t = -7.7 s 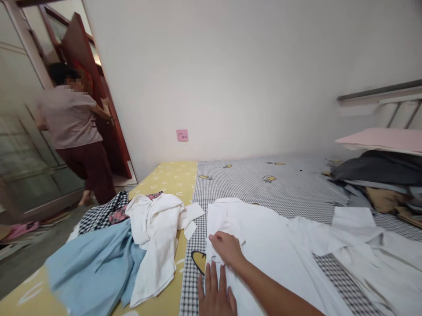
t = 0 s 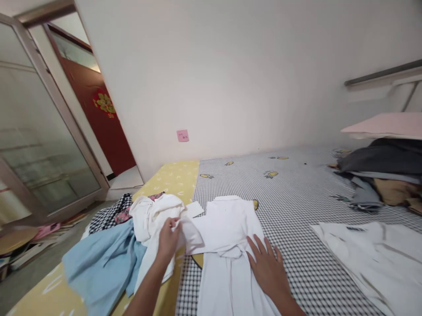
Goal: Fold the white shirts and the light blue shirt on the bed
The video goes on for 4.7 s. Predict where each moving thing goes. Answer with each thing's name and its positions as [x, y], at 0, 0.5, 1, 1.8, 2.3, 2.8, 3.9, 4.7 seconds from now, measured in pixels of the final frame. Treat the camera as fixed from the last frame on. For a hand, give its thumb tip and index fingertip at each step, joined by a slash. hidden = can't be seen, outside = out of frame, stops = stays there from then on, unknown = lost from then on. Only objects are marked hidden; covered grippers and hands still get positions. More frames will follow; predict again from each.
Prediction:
plain white long-sleeved shirt: [229, 252] [231, 255] [233, 258] [241, 266] [240, 280] [240, 267] [249, 242] [239, 262]
right hand: [248, 253]/[248, 239] [248, 251]/[247, 236] [248, 251]/[248, 236] [283, 249]/[279, 239] outside/[275, 287] [288, 264]/[278, 260] [296, 184]/[295, 185] [251, 209]/[253, 200]

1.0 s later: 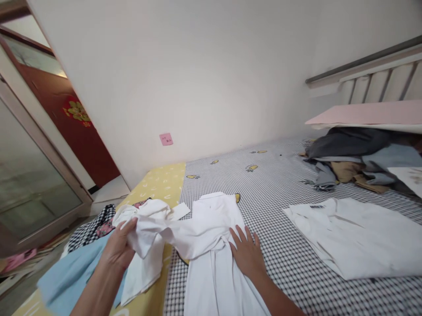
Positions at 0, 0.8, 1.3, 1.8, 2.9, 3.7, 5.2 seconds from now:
plain white long-sleeved shirt: [214, 250] [220, 256] [217, 268] [219, 257] [229, 233] [225, 254] [225, 254]
left hand: [142, 220]/[135, 219] [237, 245]/[234, 245] [227, 303]/[236, 290] [187, 282]/[190, 280] [228, 230]/[228, 219] [183, 259]/[189, 252] [182, 257]/[187, 255]
right hand: [231, 242]/[231, 229] [258, 234]/[256, 226] [250, 312]/[252, 270] [258, 246]/[253, 245] [265, 176]/[265, 176] [230, 203]/[233, 195] [227, 225]/[224, 218]

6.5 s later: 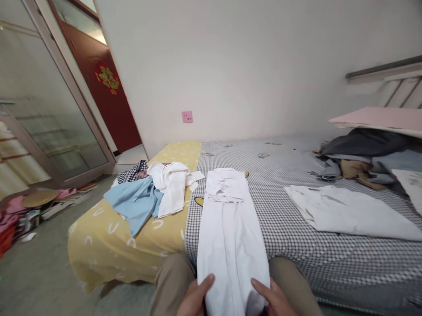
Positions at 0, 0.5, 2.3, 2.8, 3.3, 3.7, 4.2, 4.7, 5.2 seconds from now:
plain white long-sleeved shirt: [229, 224] [233, 233] [238, 202] [240, 199] [238, 219] [238, 219] [238, 219] [234, 221] [230, 208]
left hand: [212, 274]/[216, 273] [217, 269]/[216, 264] [234, 199]/[235, 206] [226, 200]/[228, 200] [239, 227]/[245, 219] outside [196, 282]/[212, 267] [218, 305]/[230, 301] [212, 231]/[214, 235]
right hand: [257, 278]/[246, 262] [272, 285]/[255, 265] unknown

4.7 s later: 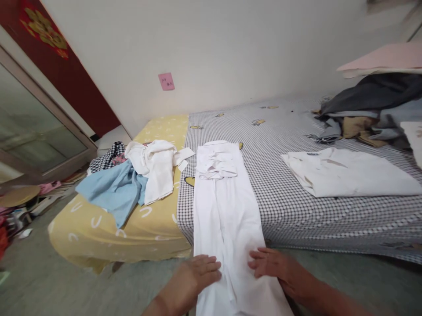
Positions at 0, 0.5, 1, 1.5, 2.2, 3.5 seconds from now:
plain white long-sleeved shirt: [226, 211] [220, 191] [220, 188] [221, 189] [220, 179] [222, 182]
left hand: [213, 284]/[226, 278] [203, 213]/[206, 216] [207, 203]/[208, 201] [206, 192]/[204, 191] [207, 174]/[205, 172] [199, 209]/[189, 197]
right hand: [265, 273]/[252, 276] [247, 210]/[240, 207] [241, 200]/[239, 193] [239, 192]/[239, 187] [237, 169]/[237, 164] [211, 181]/[210, 173]

